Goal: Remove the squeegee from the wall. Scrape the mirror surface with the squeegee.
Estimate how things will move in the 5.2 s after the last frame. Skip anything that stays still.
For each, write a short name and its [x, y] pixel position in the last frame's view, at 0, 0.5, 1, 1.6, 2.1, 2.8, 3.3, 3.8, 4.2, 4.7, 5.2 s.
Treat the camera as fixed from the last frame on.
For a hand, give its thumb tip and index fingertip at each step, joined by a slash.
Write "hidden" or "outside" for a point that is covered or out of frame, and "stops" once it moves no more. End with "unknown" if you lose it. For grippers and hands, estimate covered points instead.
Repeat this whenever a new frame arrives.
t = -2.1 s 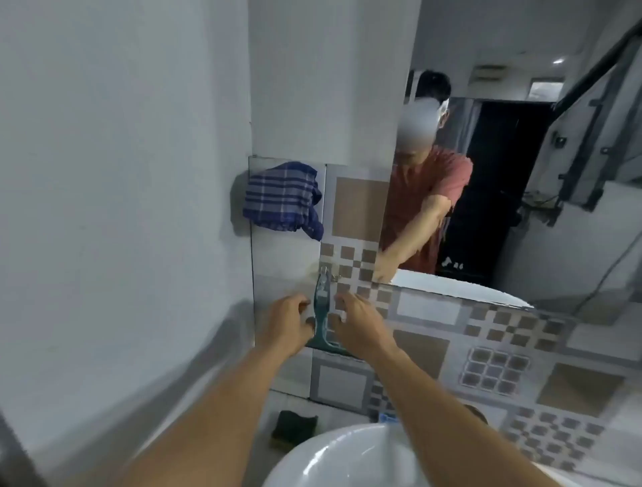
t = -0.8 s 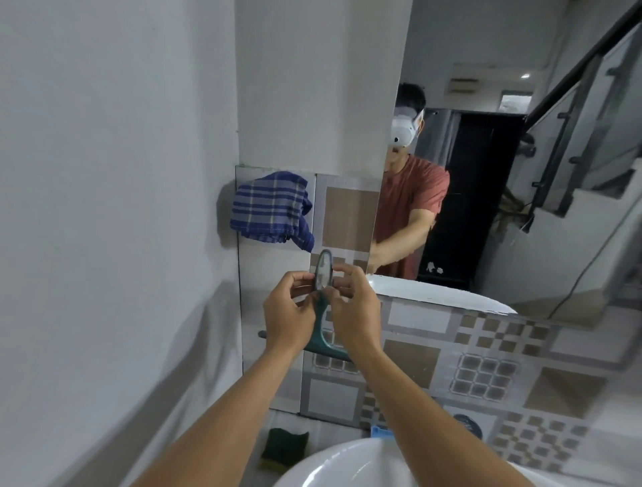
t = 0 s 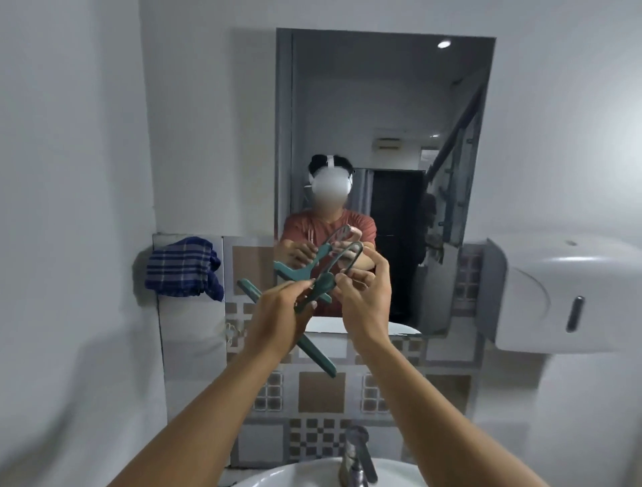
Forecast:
teal squeegee: [304, 300] [347, 239] [345, 166] [317, 100] [304, 95] [335, 97] [370, 96] [386, 91] [403, 90] [430, 92] [448, 109]
left hand: [320, 296]/[314, 278] [336, 243]/[355, 226] [346, 210]/[346, 200] [336, 224]/[331, 184] [334, 220]/[328, 179] [335, 220]/[328, 177] [336, 219]/[329, 175] [336, 221]/[330, 177] [337, 222]/[330, 177] [337, 223]/[330, 175] [334, 228]/[327, 184]
right hand: [339, 276]/[360, 247] [373, 250]/[377, 220] [376, 183]/[376, 159] [345, 103]/[338, 88] [335, 92]/[320, 79] [367, 96]/[353, 81] [401, 104]/[391, 84] [413, 108]/[412, 89] [430, 107]/[428, 93] [458, 112]/[456, 96] [470, 136]/[467, 123]

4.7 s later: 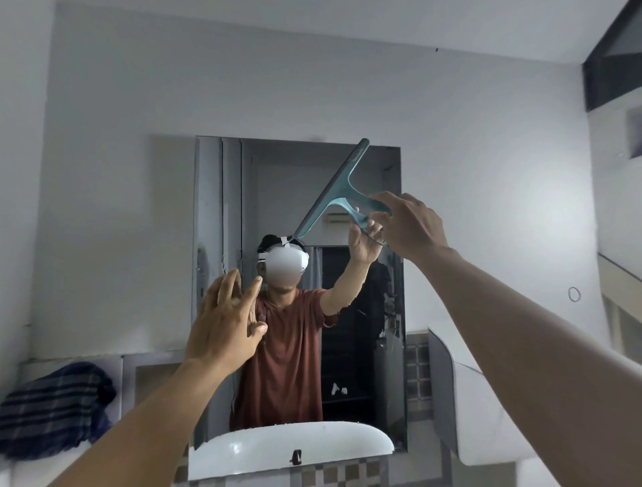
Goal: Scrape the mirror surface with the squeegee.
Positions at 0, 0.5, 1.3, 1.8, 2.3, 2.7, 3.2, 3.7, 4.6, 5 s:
teal squeegee: [348, 193] [367, 208] [364, 237] [340, 258] [288, 266] [274, 266] [259, 266] [285, 272] [330, 266] [348, 269]
left hand: [266, 327]/[256, 274] [263, 333]/[253, 283] [249, 359]/[244, 310] [242, 382]/[240, 329] [233, 404]/[234, 348] [232, 409]/[230, 350] [232, 410]/[224, 348] [232, 407]/[226, 347] [239, 395]/[236, 338] [237, 396]/[233, 341]
right hand: [376, 209]/[373, 195] [391, 231]/[387, 219] [364, 274]/[371, 250] [323, 283]/[341, 271] [260, 301]/[280, 285] [249, 305]/[272, 282] [266, 310]/[271, 276] [323, 298]/[307, 269] [368, 288]/[353, 260] [382, 297]/[372, 268]

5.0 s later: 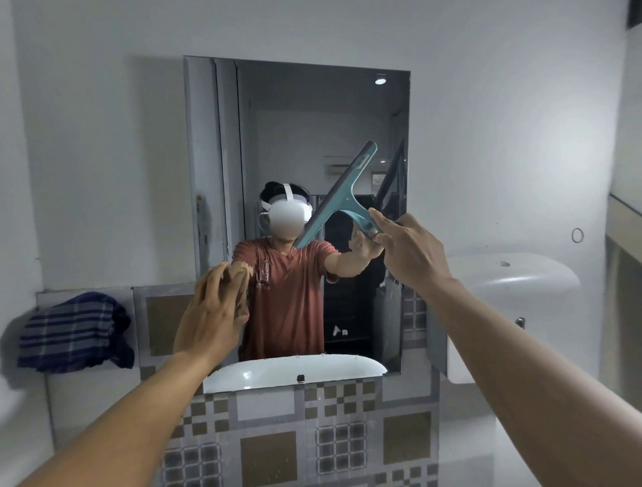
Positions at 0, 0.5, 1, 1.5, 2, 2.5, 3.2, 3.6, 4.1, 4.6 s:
teal squeegee: [350, 205] [378, 224] [371, 242] [345, 260] [292, 259] [277, 256] [263, 253] [290, 265] [299, 259] [301, 254]
left hand: [243, 324]/[237, 275] [252, 312]/[245, 265] [248, 336]/[245, 287] [241, 347]/[244, 299] [241, 362]/[239, 311] [238, 354]/[235, 306] [233, 357]/[231, 310] [223, 321]/[231, 308] [230, 295]/[229, 254] [227, 302]/[229, 256]
right hand: [383, 233]/[375, 204] [393, 264]/[393, 233] [369, 284]/[383, 251] [316, 286]/[347, 258] [260, 290]/[295, 260] [244, 290]/[281, 258] [273, 299]/[269, 262] [318, 299]/[299, 270] [334, 284]/[309, 259] [345, 276]/[312, 248]

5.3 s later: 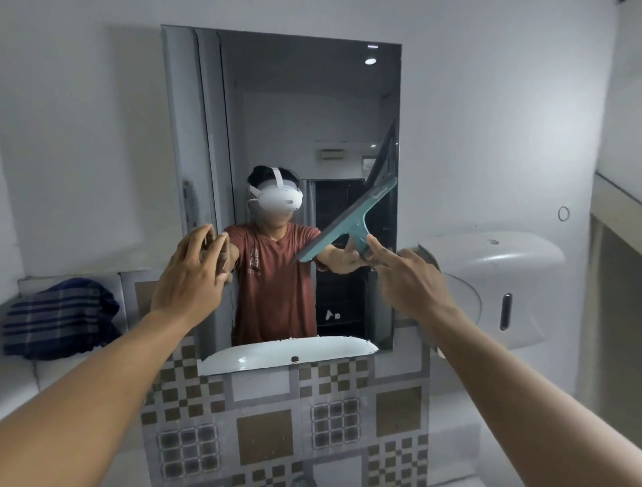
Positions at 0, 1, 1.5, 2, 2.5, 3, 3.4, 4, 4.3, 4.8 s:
teal squeegee: [359, 232] [328, 276] [275, 295] [257, 306] [300, 304] [342, 301] [360, 313] [357, 338] [347, 345] [326, 358]
left hand: [220, 279]/[217, 237] [217, 236]/[213, 194] [215, 236]/[212, 193] [216, 238]/[213, 196] [234, 278]/[229, 234] [233, 283]/[231, 236] [235, 281]/[232, 239] [230, 289]/[229, 244] [230, 287]/[228, 243] [226, 280]/[224, 240]
right hand: [383, 265]/[368, 230] [295, 303]/[327, 277] [243, 341]/[275, 302] [271, 347]/[265, 307] [340, 328]/[309, 297] [383, 333]/[356, 296] [388, 355]/[373, 313] [359, 385]/[363, 344] [338, 393]/[351, 350] [298, 385]/[327, 359]

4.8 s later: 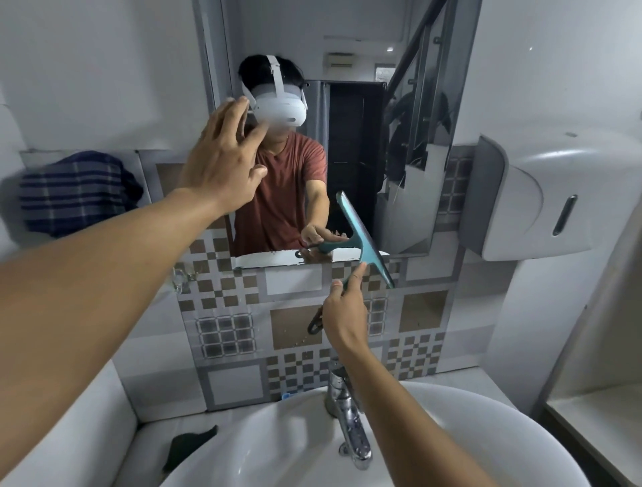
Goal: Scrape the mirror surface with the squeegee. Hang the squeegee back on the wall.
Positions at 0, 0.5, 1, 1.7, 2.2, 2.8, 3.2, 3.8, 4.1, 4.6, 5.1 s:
teal squeegee: [366, 255] [308, 267] [273, 275] [277, 291] [300, 319] [332, 323] [347, 344] [224, 332] [166, 351] [145, 338] [168, 325]
left hand: [260, 166]/[258, 114] [259, 167]/[259, 116] [259, 168]/[258, 117] [255, 194]/[253, 148] [270, 249]/[276, 219] [340, 312]/[339, 304] [331, 282]/[341, 266] [221, 266]/[217, 223] [176, 286]/[169, 241] [157, 296]/[153, 260] [176, 309]/[171, 272]
right hand: [338, 280]/[366, 257] [273, 299]/[306, 272] [243, 315]/[276, 282] [284, 348]/[286, 297] [316, 345]/[318, 330] [382, 306]/[376, 280] [350, 236]/[358, 200] [236, 249]/[233, 200] [195, 276]/[180, 229] [175, 291]/[167, 252] [196, 299]/[177, 265]

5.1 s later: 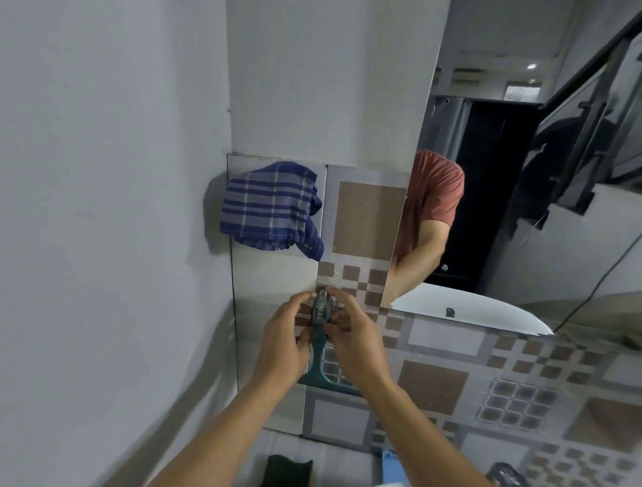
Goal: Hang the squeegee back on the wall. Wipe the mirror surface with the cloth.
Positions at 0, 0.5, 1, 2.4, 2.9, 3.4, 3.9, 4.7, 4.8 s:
teal squeegee: [317, 359] [316, 355] [334, 366] [334, 366] [334, 366] hidden hidden hidden hidden
blue plaid cloth: [272, 208] [272, 208] [286, 208] [389, 218] [509, 136] [597, 47] outside outside outside
left hand: [312, 333]/[317, 294] [310, 335]/[313, 299] [255, 190]/[269, 164] [416, 158]/[404, 164] [580, 11]/[574, 5] outside outside [536, 100]/[525, 12] [535, 100]/[524, 12]
right hand: [332, 326]/[326, 288] [334, 329]/[332, 288] [311, 199]/[316, 170] [430, 167]/[443, 133] [621, 75]/[618, 47] outside outside outside outside

